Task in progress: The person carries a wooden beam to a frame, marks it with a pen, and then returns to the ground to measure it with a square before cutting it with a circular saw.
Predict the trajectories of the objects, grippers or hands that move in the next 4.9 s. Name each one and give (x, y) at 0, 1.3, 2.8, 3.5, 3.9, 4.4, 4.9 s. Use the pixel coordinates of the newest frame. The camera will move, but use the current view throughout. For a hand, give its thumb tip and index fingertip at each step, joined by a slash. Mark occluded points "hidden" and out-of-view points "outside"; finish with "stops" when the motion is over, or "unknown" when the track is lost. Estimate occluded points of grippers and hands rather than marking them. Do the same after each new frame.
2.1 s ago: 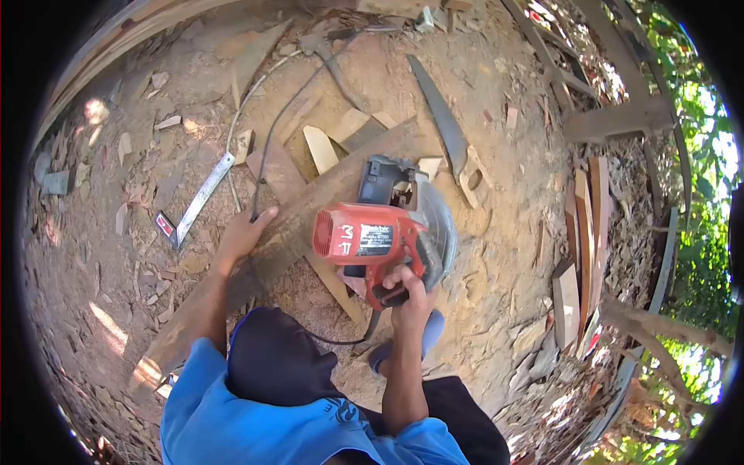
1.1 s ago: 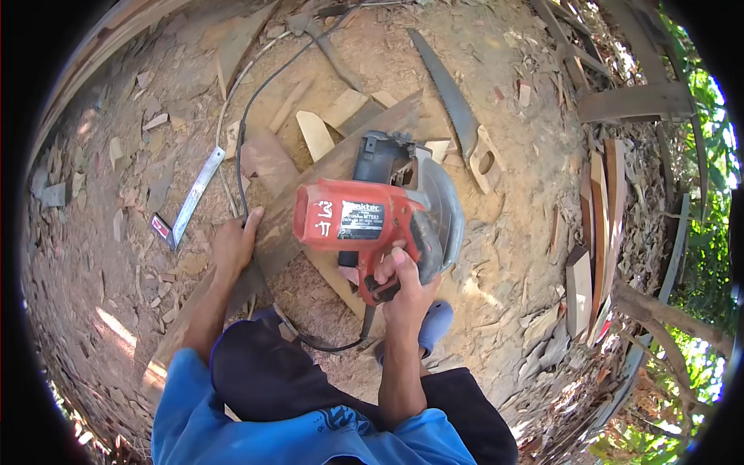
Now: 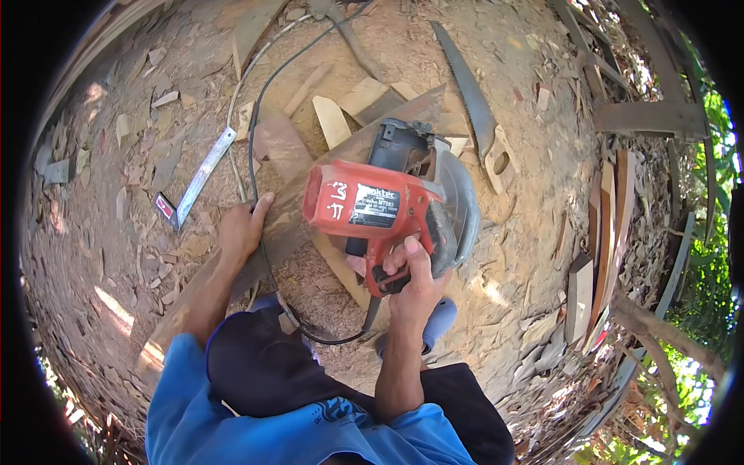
red circular saw: (391, 209) (395, 187) (403, 159) (407, 143) (410, 136) (411, 128) (414, 117)
long weathered wooden beam: (291, 221) (297, 221) (300, 216) (302, 212) (303, 211) (303, 209) (307, 206)
right hand: (412, 240)/(410, 239) (416, 222)/(414, 219) (427, 192)/(425, 190) (433, 174)/(431, 174) (435, 166)/(434, 166) (438, 159)/(437, 157) (441, 146)/(440, 145)

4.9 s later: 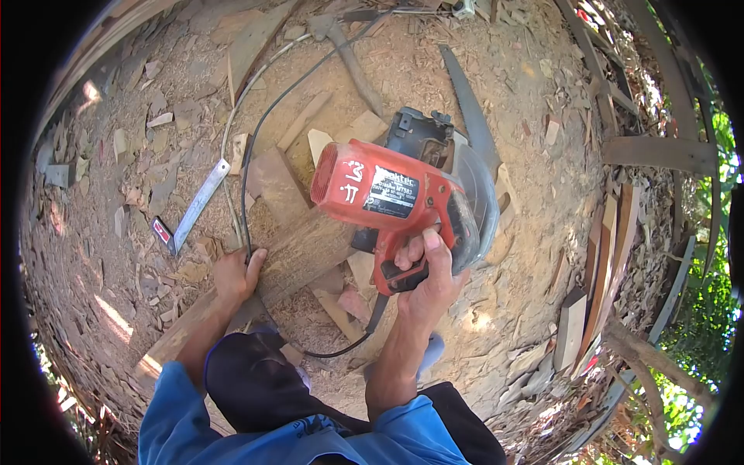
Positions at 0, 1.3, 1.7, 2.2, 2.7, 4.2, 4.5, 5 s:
red circular saw: (407, 196) (420, 166) (427, 154) (454, 124) (562, 255) (602, 447) stops
long weathered wooden beam: (300, 252) (308, 245) (312, 243) (302, 249) (306, 252) hidden hidden hidden
right hand: (431, 234)/(432, 228) (450, 199)/(447, 196) (456, 185)/(452, 176) (493, 143)/(483, 142) (534, 251)/(543, 247) unknown

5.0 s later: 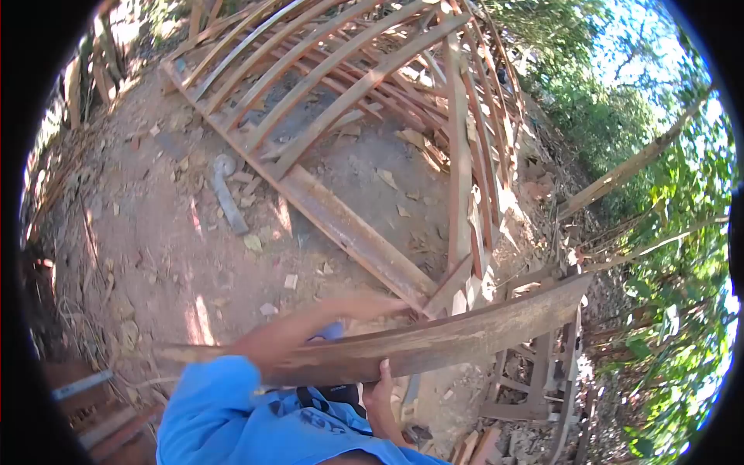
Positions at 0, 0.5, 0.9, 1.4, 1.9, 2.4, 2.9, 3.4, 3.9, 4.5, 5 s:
long weathered wooden beam: (389, 352) (397, 209) (383, 152) (398, 112) (413, 96) (414, 102) (416, 111) (415, 119) (395, 120) (395, 130) (396, 129)
left hand: (387, 310)/(390, 304) (287, 245)/(269, 238) (303, 178)/(286, 174) (314, 143)/(305, 148) (349, 125)/(341, 138) (350, 127)/(345, 143) (353, 132)/(352, 149) (359, 142)/(354, 140) (361, 134)/(358, 137) stops
right hand: (383, 360)/(379, 352) (421, 204)/(406, 202) (413, 149)/(395, 149) (408, 106)/(394, 110) (409, 95)/(404, 100) (414, 96)/(410, 104) (417, 100)/(412, 106) (419, 107)/(415, 114) (418, 95)/(414, 107) unknown

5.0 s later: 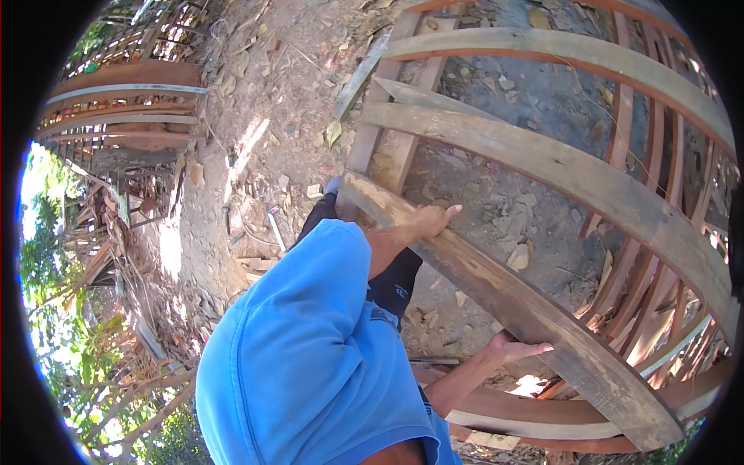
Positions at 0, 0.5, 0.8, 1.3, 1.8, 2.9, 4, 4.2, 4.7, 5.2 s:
long weathered wooden beam: (493, 287) (493, 287) (495, 289) (564, 328) (595, 340) (597, 326) (628, 355) (622, 367) (553, 330) (553, 330)
left hand: (455, 213)/(450, 215) (453, 214)/(454, 211) (456, 213)/(450, 215) (492, 236)/(491, 231) (555, 304)/(541, 292) (568, 307)/(562, 297) (600, 368)/(610, 350) (601, 375)/(619, 350) (539, 305)/(557, 273) (419, 266)/(418, 254)

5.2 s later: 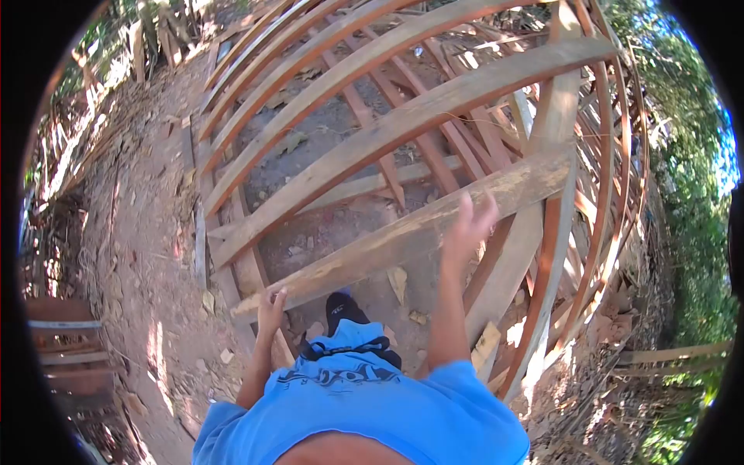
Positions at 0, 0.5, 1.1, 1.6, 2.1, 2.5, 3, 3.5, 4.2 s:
thin orange string: (494, 126) (495, 114) (386, 180) (380, 212) hidden hidden hidden hidden hidden
left hand: (282, 291)/(281, 290) (296, 224)/(294, 227) (211, 232)/(209, 233) (146, 304)/(141, 298) (314, 245)/(316, 232) (273, 205)/(293, 215) (263, 211)/(284, 212) (273, 210)/(293, 210) (283, 230)/(292, 246)
right hand: (468, 195)/(481, 191) (474, 92)/(459, 91) (557, 115)/(538, 104) (449, 117)/(441, 122) (447, 110)/(457, 125) (444, 112)/(449, 112) (418, 110)/(428, 108) (427, 112)/(437, 112) (391, 121)/(404, 118)

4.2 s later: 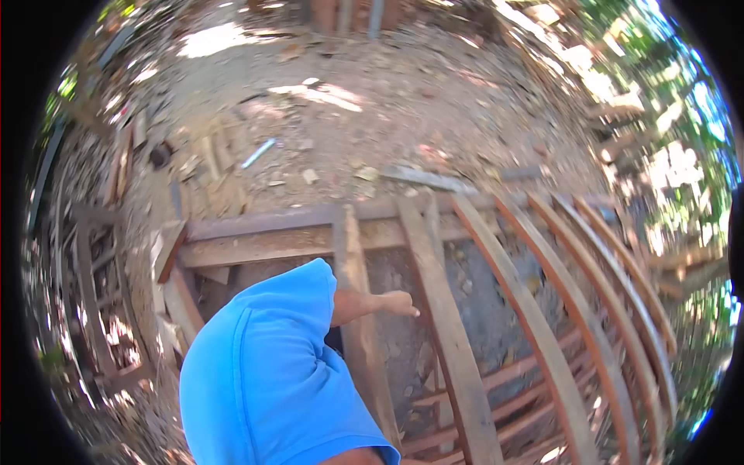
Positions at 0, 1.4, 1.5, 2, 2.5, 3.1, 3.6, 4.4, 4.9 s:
left hand: (419, 313)/(400, 313) (179, 140)/(181, 149) (178, 96)/(181, 103) (221, 118)/(220, 123) (265, 23)/(267, 25) (249, 57)/(257, 58) (313, 15)/(312, 19) (276, 50)/(276, 50) (319, 34)/(316, 38)
right hand: (497, 429)/(497, 437) (269, 76)/(275, 79) (271, 58)/(276, 64) (323, 72)/(324, 76) (327, 38)/(326, 44) (328, 51)/(331, 55) (373, 45)/(372, 49) (304, 72)/(305, 78) (341, 55)/(339, 63)

